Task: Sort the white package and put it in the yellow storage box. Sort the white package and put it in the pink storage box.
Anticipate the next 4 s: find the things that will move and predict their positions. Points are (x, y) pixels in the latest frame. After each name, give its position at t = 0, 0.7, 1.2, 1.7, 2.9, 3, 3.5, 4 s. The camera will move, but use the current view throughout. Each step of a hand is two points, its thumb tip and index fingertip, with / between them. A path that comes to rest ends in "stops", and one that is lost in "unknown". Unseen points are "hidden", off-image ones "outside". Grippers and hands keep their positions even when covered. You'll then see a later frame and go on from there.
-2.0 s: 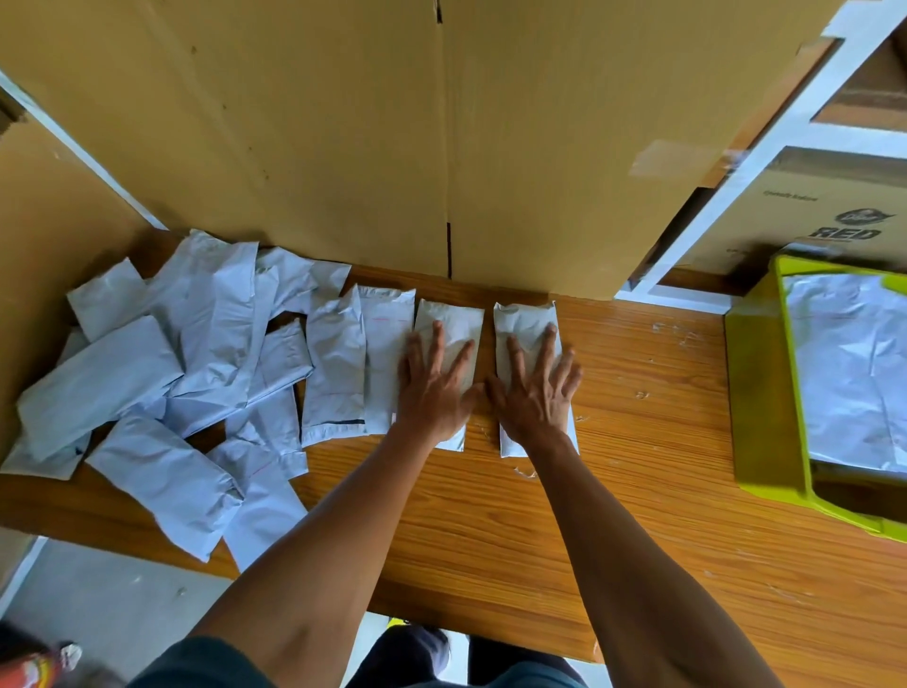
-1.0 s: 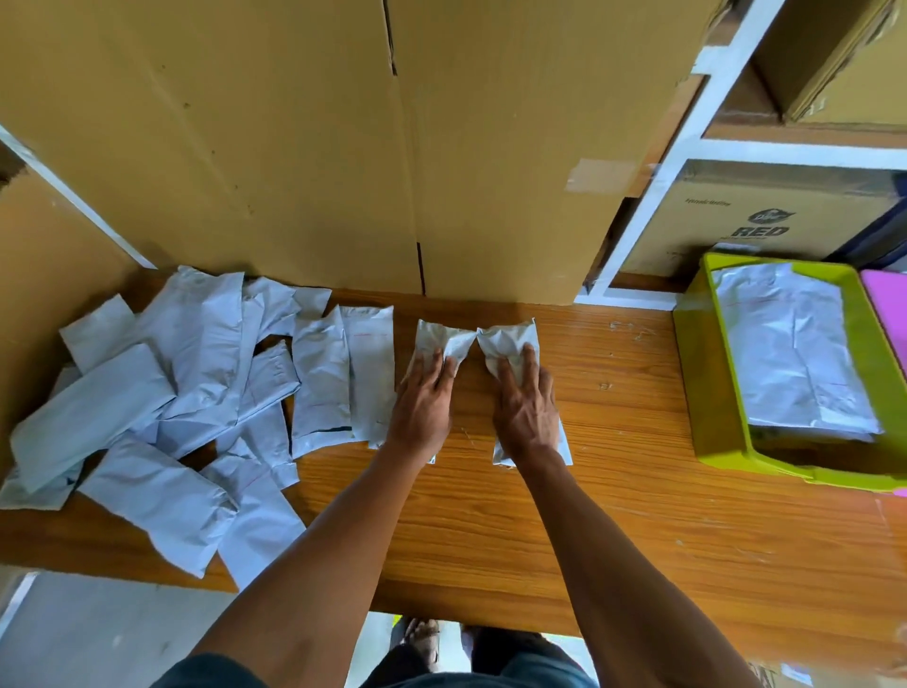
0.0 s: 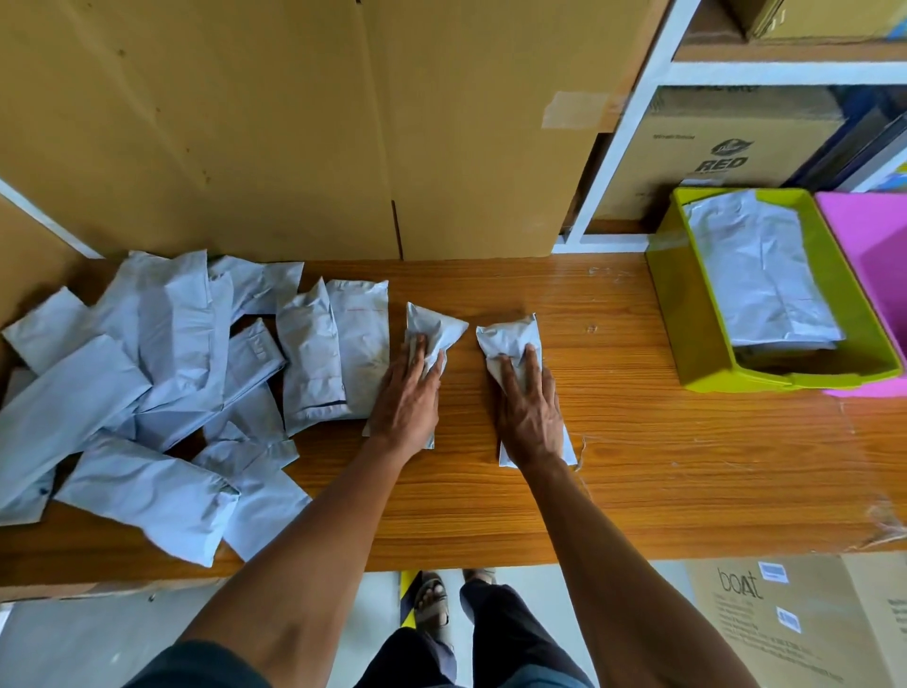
white package: (421, 373) (465, 372) (642, 339) outside (893, 263) (882, 266) (838, 291) (810, 309)
white package: (523, 390) (575, 406) (790, 411) outside outside outside outside (878, 311)
left hand: (432, 387)/(439, 348) (466, 398)/(491, 343) (643, 367)/(690, 314) outside outside outside (889, 285)/(862, 251) (851, 304)/(831, 264)
right hand: (499, 396)/(507, 359) (558, 402)/(561, 362) (768, 409)/(796, 361) outside outside outside (882, 293)/(887, 259) (863, 301)/(873, 263)

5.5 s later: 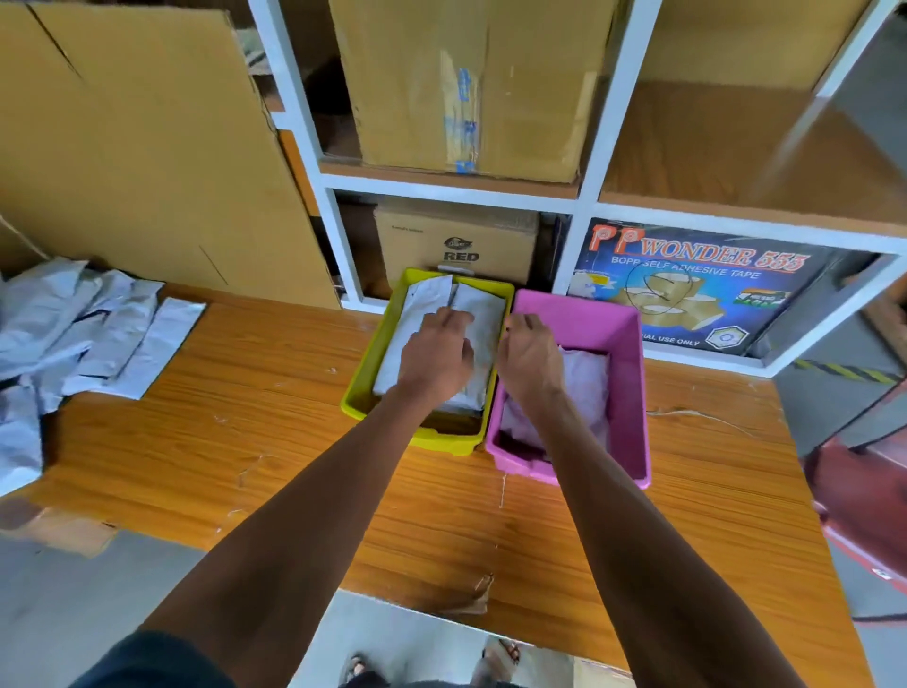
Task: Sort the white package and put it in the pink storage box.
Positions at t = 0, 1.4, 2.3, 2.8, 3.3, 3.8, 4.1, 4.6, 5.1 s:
white package: (116, 338) (116, 338) (116, 343) (134, 345) (135, 346) (139, 346) (134, 347) (123, 327) (156, 373)
white package: (157, 348) (157, 348) (191, 351) (197, 366) (193, 366) (206, 371) (204, 372) (207, 358) (232, 423)
left hand: (463, 343)/(470, 319) outside (104, 349)/(118, 326) (120, 357)/(144, 333) (138, 355)/(146, 318) (135, 353)/(150, 322) (127, 352)/(145, 323) (114, 329)/(130, 297) (142, 384)/(167, 350)
right hand: (512, 339)/(513, 332) (59, 389)/(65, 371) (160, 371)/(172, 333) (141, 360)/(171, 335) (139, 350)/(170, 332) (165, 360)/(178, 340) (164, 362)/(184, 345) (166, 358)/(179, 323) (173, 425)/(221, 389)

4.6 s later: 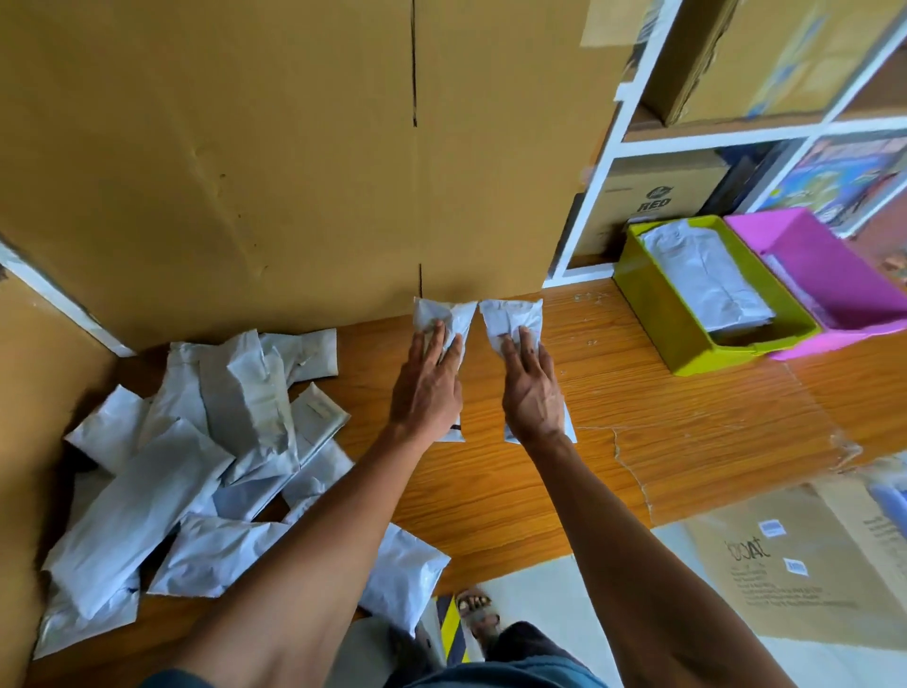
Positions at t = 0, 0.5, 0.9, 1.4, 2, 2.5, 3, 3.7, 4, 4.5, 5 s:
white package: (439, 369) (597, 385) (752, 407) (840, 338) (853, 253) (814, 258) (779, 278) (781, 283) (765, 289) (768, 288) (781, 291)
white package: (524, 369) (686, 402) (848, 433) outside (894, 266) (832, 267) (801, 281) (802, 286) (794, 288) (794, 288) (804, 288)
left hand: (456, 371)/(456, 330) (612, 391)/(621, 349) (761, 418)/(774, 375) (846, 343)/(857, 308) (860, 247)/(853, 217) (822, 255)/(800, 233) (787, 276)/(761, 258) (787, 280)/(758, 255) (770, 291)/(746, 264) (767, 294)/(754, 259) (779, 284)/(765, 253)
right hand: (522, 377)/(510, 340) (683, 409)/(671, 366) (840, 441)/(843, 391) outside (878, 271)/(905, 229) (817, 274)/(811, 243) (784, 279)/(774, 265) (785, 279)/(776, 253) (778, 283)/(770, 258) (780, 282)/(770, 258) (792, 282)/(780, 251)

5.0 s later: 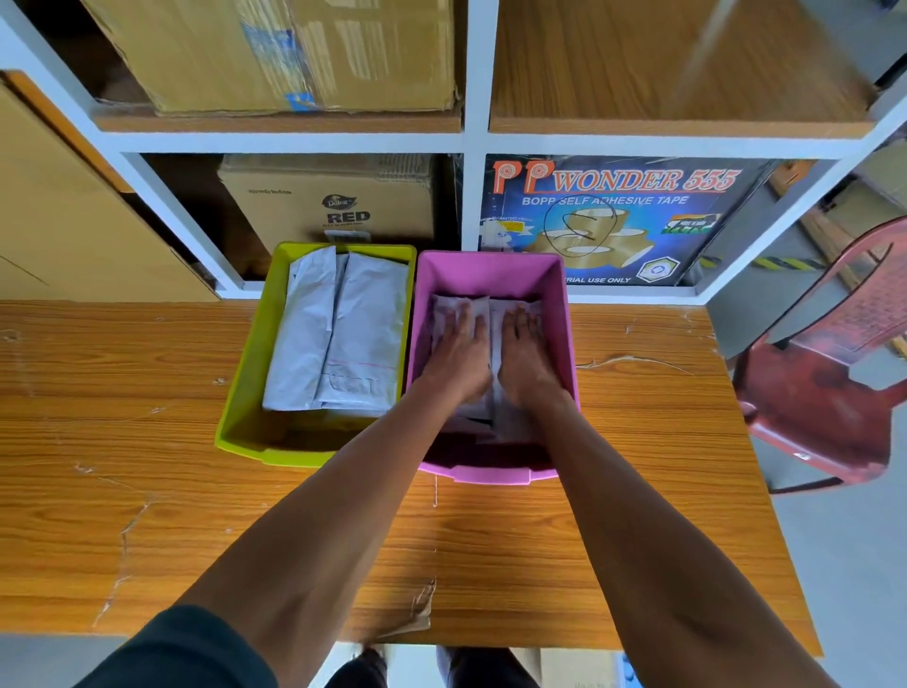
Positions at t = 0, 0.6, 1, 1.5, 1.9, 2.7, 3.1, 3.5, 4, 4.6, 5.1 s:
left hand: (471, 358)/(476, 310) (285, 370)/(296, 339) (18, 496)/(24, 456) outside outside outside outside outside outside outside outside
right hand: (514, 357)/(517, 310) (377, 349)/(373, 321) (101, 444)/(95, 422) outside outside outside outside outside outside outside outside

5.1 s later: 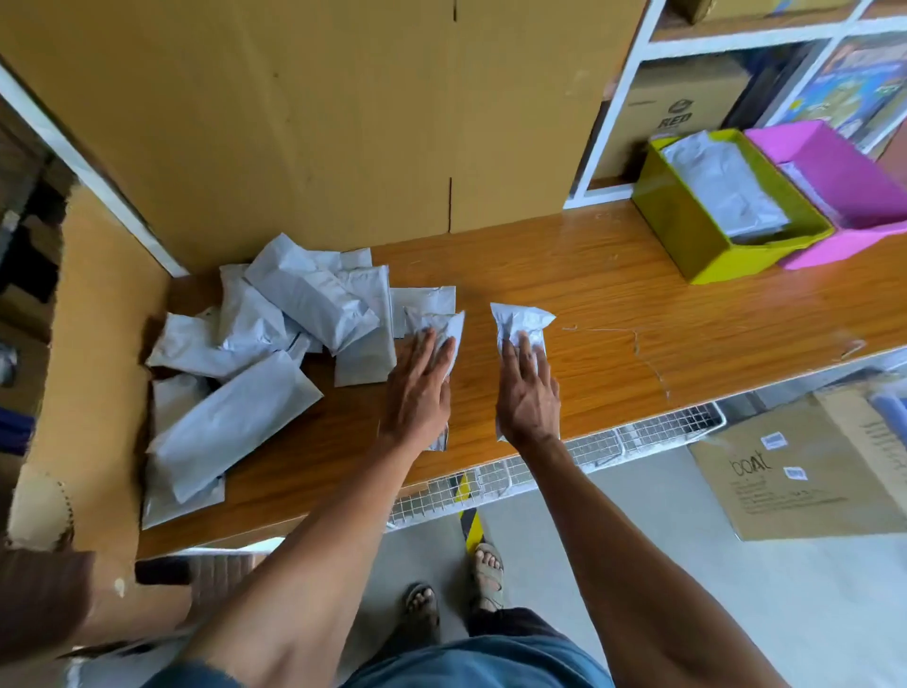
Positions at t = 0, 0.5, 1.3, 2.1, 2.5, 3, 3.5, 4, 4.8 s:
white package: (427, 377) (588, 373) (844, 396) outside outside (848, 166) (800, 188) (794, 192) (792, 192)
white package: (523, 369) (688, 398) outside outside outside (867, 166) (817, 190) (808, 196) (808, 198)
left hand: (443, 382)/(448, 336) (601, 384)/(629, 340) (851, 412)/(893, 382) outside outside (852, 156)/(834, 134) (809, 180)/(787, 158) (792, 187)/(783, 157) (794, 187)/(779, 161)
right hand: (515, 382)/(511, 339) (666, 411)/(687, 364) outside outside outside (846, 175)/(846, 145) (803, 201)/(801, 168) (806, 190)/(790, 176) (790, 191)/(791, 164)

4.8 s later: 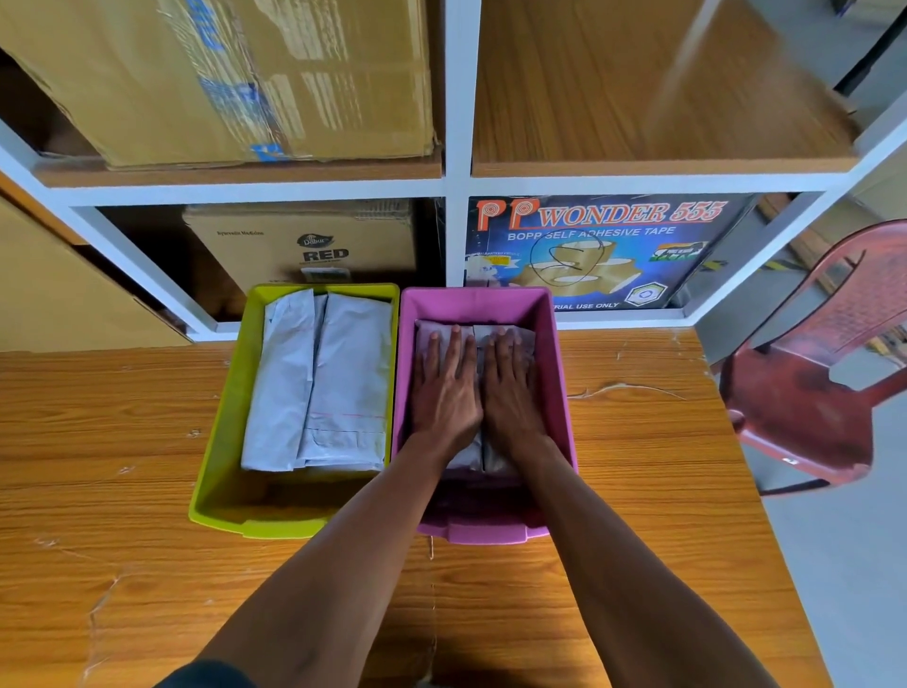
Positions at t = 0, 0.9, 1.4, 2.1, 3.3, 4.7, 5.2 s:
left hand: (471, 383)/(467, 336) (473, 383)/(467, 344) (450, 383)/(453, 349) (188, 578)/(187, 529) outside outside outside
right hand: (483, 381)/(497, 340) (489, 383)/(497, 347) (507, 386)/(502, 358) (250, 549)/(252, 528) outside outside outside

